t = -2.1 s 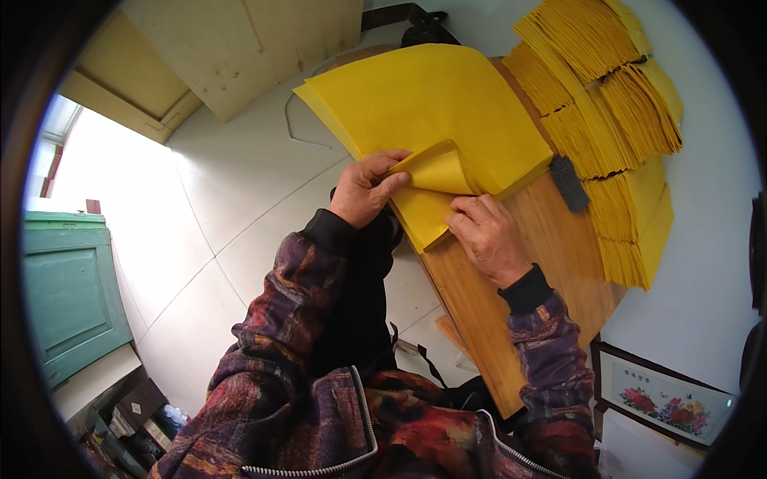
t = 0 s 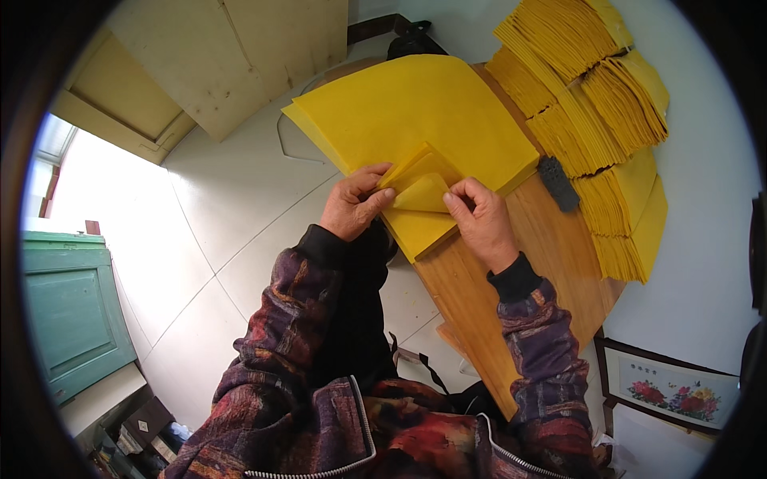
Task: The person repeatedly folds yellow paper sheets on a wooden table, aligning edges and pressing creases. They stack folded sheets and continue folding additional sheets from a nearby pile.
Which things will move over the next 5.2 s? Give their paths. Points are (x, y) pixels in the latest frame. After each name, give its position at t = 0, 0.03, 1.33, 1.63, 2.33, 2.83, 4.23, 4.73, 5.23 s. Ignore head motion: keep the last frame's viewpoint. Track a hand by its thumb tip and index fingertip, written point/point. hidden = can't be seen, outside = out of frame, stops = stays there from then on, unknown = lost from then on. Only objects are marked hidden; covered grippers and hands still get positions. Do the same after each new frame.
thin batch of yellow paper sheets: (411, 129) (411, 129) (409, 131) (408, 131) (407, 137) (407, 137) (410, 137) (458, 176) (529, 301)
left hand: (392, 193)/(395, 189) (392, 193)/(394, 189) (394, 191)/(397, 186) (397, 197)/(399, 189) (378, 214)/(397, 191) (383, 214)/(398, 188) (388, 211)/(393, 174) (388, 201)/(361, 145) (415, 282)/(432, 251)
right hand: (446, 195)/(453, 200) (446, 196)/(453, 200) (444, 222)/(447, 175) (440, 205)/(457, 156) (443, 230)/(437, 183) (444, 215)/(442, 186) (458, 204)/(451, 187) (511, 268)/(509, 260) (522, 368)/(531, 364)

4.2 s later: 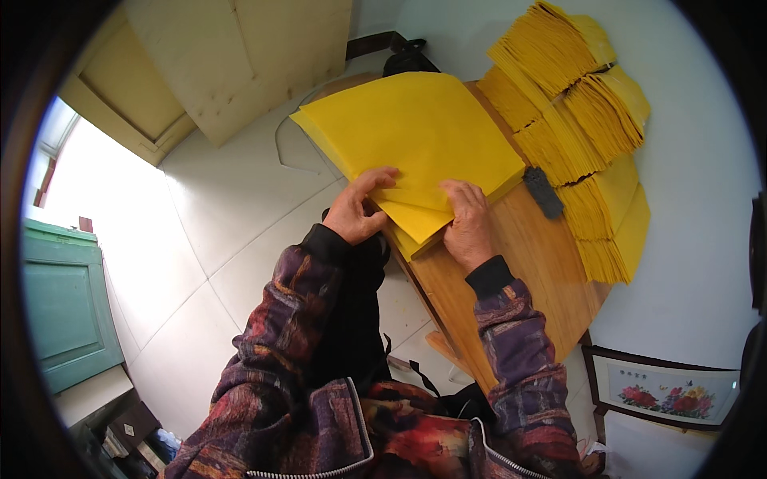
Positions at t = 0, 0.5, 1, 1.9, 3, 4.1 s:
thin batch of yellow paper sheets: (407, 146) (451, 182) (517, 301) (515, 310) (512, 303) (519, 305)
left hand: (385, 215)/(391, 180) (386, 205)/(363, 151) (410, 282)/(426, 251) (420, 296)/(440, 253) (420, 276)/(404, 275) (443, 271)/(448, 243)
right hand: (450, 210)/(445, 193) (501, 268)/(498, 259) (513, 370)/(521, 365) (516, 387)/(519, 390) (511, 388)/(514, 393) (512, 382)/(520, 379)

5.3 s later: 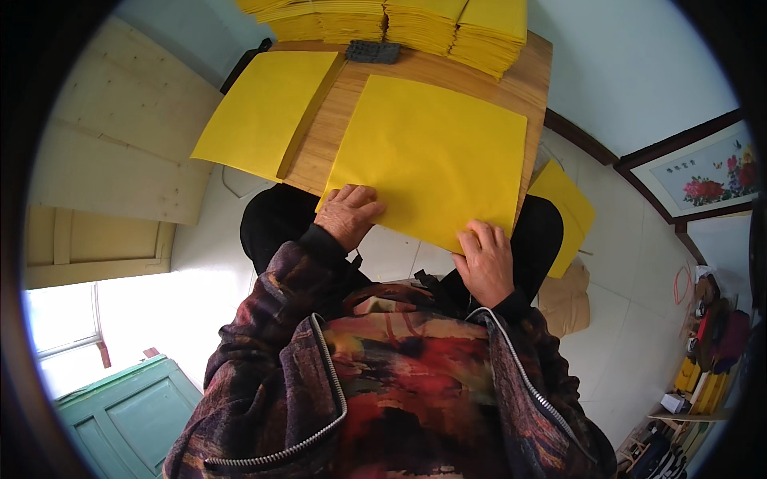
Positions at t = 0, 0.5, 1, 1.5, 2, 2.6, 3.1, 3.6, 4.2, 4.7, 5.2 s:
thin batch of yellow paper sheets: (431, 162) (433, 158) (430, 168) (431, 175) (432, 171) (432, 165) (428, 182) (428, 186) (418, 192) (407, 207) (399, 209)
left hand: (369, 222)/(382, 207) (389, 225)/(392, 202) (405, 240)/(396, 218) (402, 240)/(403, 216) (399, 231)/(404, 206) (408, 218)/(411, 198) (396, 221)/(396, 200) (392, 222)/(397, 204) (392, 221)/(397, 208) (384, 220)/(393, 201) (380, 218)/(385, 200)
right hand: (460, 255)/(463, 237) (471, 234)/(473, 235) (446, 249)/(455, 225) (428, 252)/(444, 241) (429, 242)/(439, 226) (446, 235)/(450, 220) (442, 235)/(447, 216) (443, 241)/(449, 215) (449, 240)/(456, 214) (438, 259)/(442, 230) (438, 257)/(435, 233)

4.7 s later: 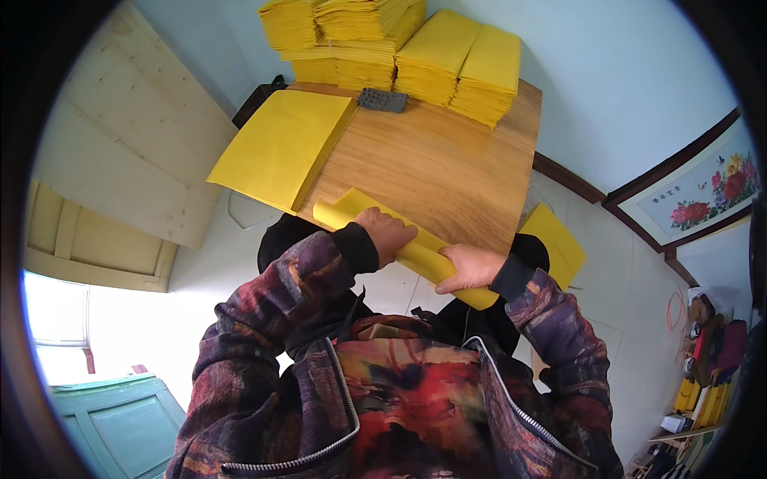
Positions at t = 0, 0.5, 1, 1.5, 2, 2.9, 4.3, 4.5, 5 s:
thin batch of yellow paper sheets: (410, 244) (402, 246) (395, 252) (392, 234) (389, 219) (398, 232) (421, 239) (421, 236) (435, 188)
left hand: (388, 255)/(397, 239) (384, 254)/(390, 237) (381, 257)/(386, 242) (389, 240)/(393, 232) (408, 235)/(407, 234) (393, 231)/(398, 221) (413, 248)/(413, 221) (414, 246)/(414, 218) (419, 229)/(442, 188)
right hand: (438, 291)/(441, 266) (438, 289)/(435, 268) (436, 282)/(441, 257) (433, 275)/(442, 254) (437, 283)/(441, 258) (448, 274)/(457, 251) (450, 239)/(449, 236) (449, 236)/(447, 233) (463, 183)/(462, 178)

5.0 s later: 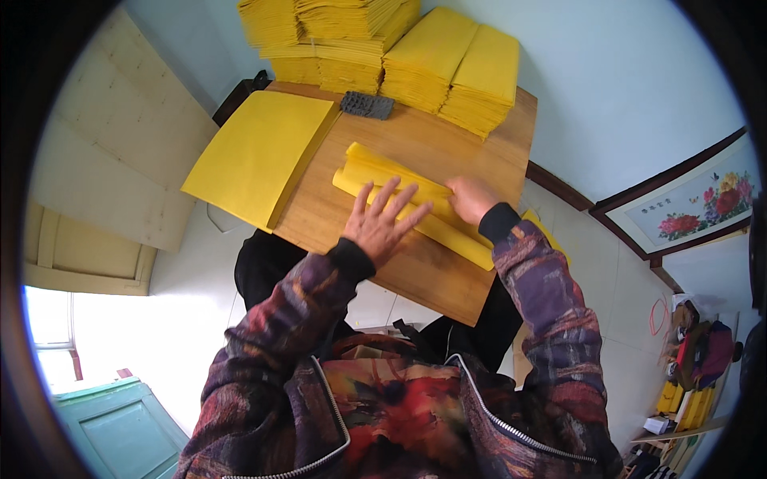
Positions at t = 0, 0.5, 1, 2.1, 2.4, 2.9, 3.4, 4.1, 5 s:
thin batch of yellow paper sheets: (419, 204) (409, 206) (409, 207) (414, 202) (417, 206) (420, 218) (410, 216) (411, 214) (421, 216)
left hand: (401, 247)/(427, 207) (396, 299)/(406, 267) (394, 300)/(398, 259) (387, 288)/(393, 254) (385, 283)/(392, 256) (348, 237)/(356, 227) (334, 211)/(343, 213) (336, 222)/(353, 212) (398, 290)/(403, 258)
right hand: (449, 198)/(448, 192) (455, 153)/(455, 149) (456, 152)/(457, 147) (504, 236)/(508, 227) (492, 250)/(497, 239) (492, 266)/(497, 255) (483, 284)/(485, 274) (491, 278)/(492, 271) (467, 266)/(470, 255)

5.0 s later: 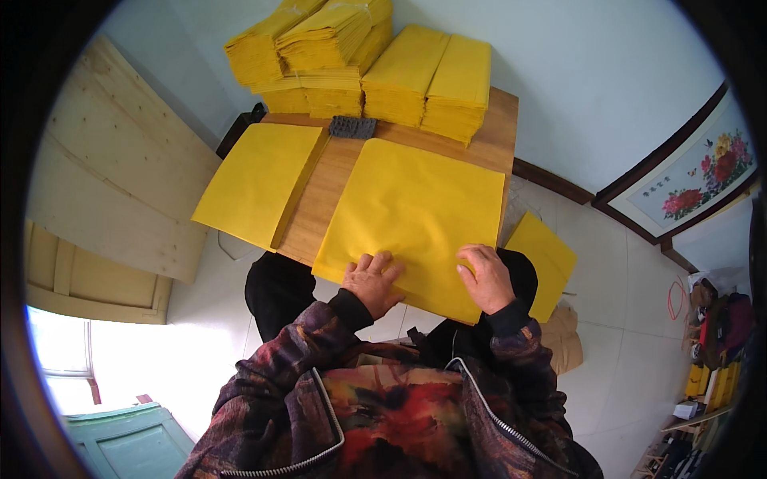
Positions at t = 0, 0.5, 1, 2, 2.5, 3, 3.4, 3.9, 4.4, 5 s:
left hand: (398, 298)/(400, 267) (395, 299)/(399, 269) (393, 296)/(399, 264) (347, 292)/(358, 245) (314, 258)/(313, 228) (326, 252)/(323, 224) (344, 274)/(345, 237) (335, 270)/(336, 246) (340, 283)/(342, 270) (344, 289)/(343, 262)
right hand: (461, 268)/(463, 257) (454, 284)/(454, 269) (453, 286)/(453, 269) (499, 294)/(496, 285) (508, 267)/(520, 252) (482, 272)/(495, 252) (485, 287)/(504, 261) (472, 300)/(470, 285) (396, 253)/(382, 246) (401, 249)/(385, 239)

